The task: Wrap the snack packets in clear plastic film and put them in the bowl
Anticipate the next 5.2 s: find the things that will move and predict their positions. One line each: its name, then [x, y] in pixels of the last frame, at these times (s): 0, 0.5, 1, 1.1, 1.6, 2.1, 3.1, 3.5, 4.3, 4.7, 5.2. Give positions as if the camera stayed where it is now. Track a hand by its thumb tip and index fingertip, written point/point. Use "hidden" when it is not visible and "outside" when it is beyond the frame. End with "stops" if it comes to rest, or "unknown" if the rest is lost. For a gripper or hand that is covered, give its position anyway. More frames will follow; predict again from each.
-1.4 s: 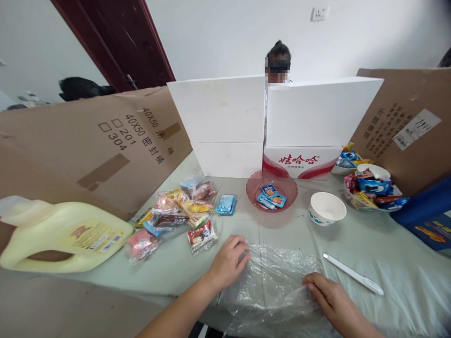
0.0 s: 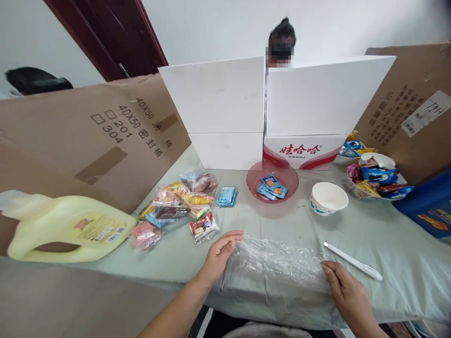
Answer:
clear plastic film sheet: [278, 263] [281, 282] [284, 282] [283, 281] [277, 242] [291, 241] [286, 247] [283, 279] [281, 276] [279, 280] [273, 291]
left hand: [236, 240]/[242, 241] [247, 244]/[247, 248] [250, 248]/[253, 250] [250, 248]/[254, 244] [244, 220]/[248, 219] [272, 264]/[281, 242] [255, 229]/[252, 232] [254, 238]/[249, 241] [237, 287]/[244, 295] [240, 275]/[241, 286] [234, 287]/[234, 298]
right hand: [325, 270]/[320, 266] [323, 275]/[322, 282] [326, 271]/[329, 277] [327, 272]/[330, 278] [317, 235]/[311, 232] [327, 231]/[320, 226] [335, 264]/[327, 263] [330, 260]/[326, 263] [336, 307]/[327, 314] [333, 298]/[326, 308] [333, 325]/outside

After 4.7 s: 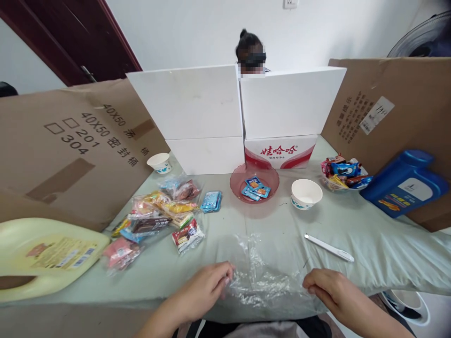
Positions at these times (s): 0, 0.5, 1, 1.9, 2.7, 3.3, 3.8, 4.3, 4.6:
clear plastic film sheet: [264, 277] [259, 288] [262, 285] [268, 267] [267, 260] [263, 251] [262, 249] [268, 249] [266, 248]
left hand: [226, 278]/[228, 289] [220, 292]/[221, 303] [231, 287]/[241, 278] [230, 244]/[231, 250] [230, 239]/[235, 239] [230, 233]/[232, 232] [232, 230]/[230, 232] [269, 260]/[273, 237] [270, 262]/[273, 237]
right hand: [312, 285]/[307, 295] [314, 309]/[310, 326] [296, 286]/[302, 290] [295, 252]/[283, 255] [281, 299]/[285, 292] [290, 233]/[288, 232] [290, 232]/[290, 235] [296, 229]/[296, 231] [277, 290]/[267, 260]

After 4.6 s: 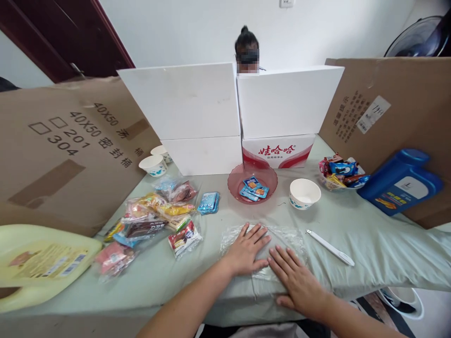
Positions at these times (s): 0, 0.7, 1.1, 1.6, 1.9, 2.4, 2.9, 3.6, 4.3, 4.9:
clear plastic film sheet: [265, 250] [267, 258] [263, 249] [260, 246] [260, 243] [260, 243] [273, 266] [270, 246] stops
left hand: [269, 264]/[273, 238] [252, 280]/[247, 267] [228, 266]/[227, 270] [224, 238]/[226, 239] [225, 241]/[228, 242] [261, 264]/[257, 236] [270, 269]/[273, 263] [260, 279]/[268, 250] [266, 250]/[267, 248] [263, 252]/[268, 247]
right hand: [278, 292]/[267, 262] [302, 288]/[296, 289] [302, 254]/[298, 258] [294, 237]/[294, 241] [291, 234]/[295, 237] [263, 269]/[263, 235] [312, 297]/[301, 288] [270, 228]/[265, 229] [263, 224]/[263, 226] [273, 270]/[268, 271]

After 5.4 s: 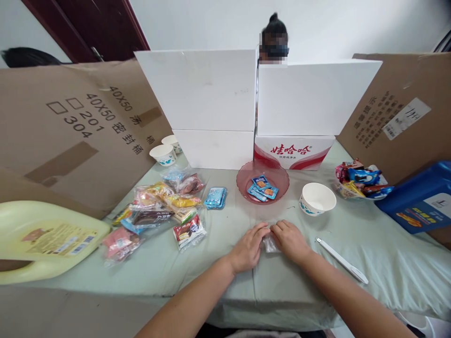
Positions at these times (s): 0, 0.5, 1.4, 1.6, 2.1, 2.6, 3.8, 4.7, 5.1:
stack of blue snack packets: [216, 197] [216, 197] [216, 197] [216, 197] [216, 197] [216, 197] [261, 248] [265, 247] [256, 243]
clear plastic film wrapper: hidden hidden hidden hidden hidden hidden [260, 246] [263, 241] [248, 235]
white utility knife: [342, 260] [342, 260] [342, 260] [342, 260] [342, 260] [342, 260] [325, 250] [322, 253] [335, 251]
clear bowl of assorted snacks: [361, 181] [361, 181] [361, 181] [361, 181] [358, 176] [346, 153] stops
left hand: [257, 247]/[271, 233] [266, 246]/[268, 242] [258, 240]/[263, 241] [258, 240]/[263, 240] [257, 240]/[262, 241] [259, 243]/[264, 240] [255, 232]/[259, 226] [254, 235]/[253, 235] [235, 225]/[233, 212]
right hand: [272, 231]/[272, 235] [283, 229]/[278, 222] [308, 205]/[306, 199] [312, 215]/[311, 208] [353, 186]/[356, 194] [331, 172]/[327, 172] [327, 255]/[323, 245] [324, 253]/[320, 250] [266, 257]/[262, 238]

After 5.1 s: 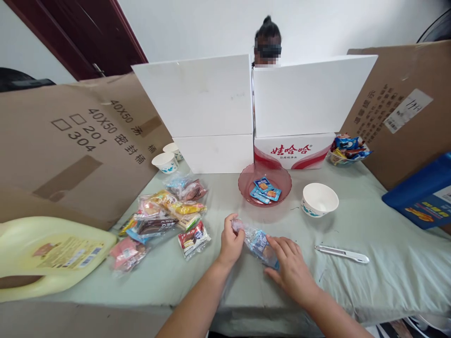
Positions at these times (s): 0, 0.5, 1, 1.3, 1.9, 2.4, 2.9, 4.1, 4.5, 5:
stack of blue snack packets: [261, 247] [273, 239] [273, 240] [273, 240] [266, 237] [266, 185] [266, 190] stops
clear plastic film wrapper: [254, 239] [286, 241] [286, 266] [274, 256] [269, 262] [273, 259] [266, 246] [268, 268] [264, 250] [270, 252]
left hand: [240, 229]/[237, 216] [261, 247]/[266, 238] [280, 314]/[275, 307] [260, 259]/[263, 245] [259, 287]/[264, 283] [263, 282]/[264, 269] [260, 256]/[266, 255] [238, 297]/[243, 305] [235, 234]/[239, 235] [238, 238]/[241, 234]
right hand: [273, 261]/[268, 241] [310, 257]/[303, 258] [323, 268]/[310, 269] [292, 260]/[284, 257] [275, 244]/[266, 229] [276, 194]/[267, 183] [265, 265]/[260, 243] unknown

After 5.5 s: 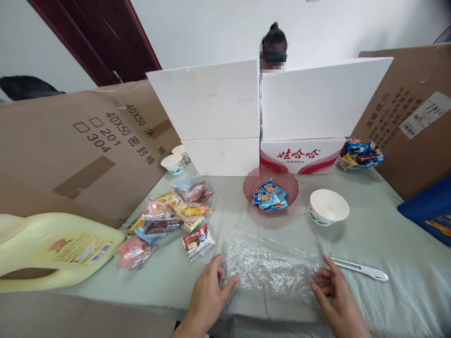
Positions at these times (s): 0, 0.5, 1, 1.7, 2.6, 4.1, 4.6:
clear plastic film wrapper: [271, 267] [267, 264] [268, 272] [271, 277] [272, 273] [279, 281] [278, 277]
left hand: [231, 271]/[223, 258] [224, 274]/[227, 269] [225, 289]/[232, 285] [226, 287]/[235, 284] [227, 280]/[233, 264] [236, 296]/[245, 301] [235, 264]/[240, 253]
right hand: [315, 283]/[323, 260] [313, 275]/[312, 263] [305, 281]/[304, 264] [316, 274]/[308, 264] [320, 277]/[311, 268] [331, 321]/[321, 313] [320, 272]/[322, 266]

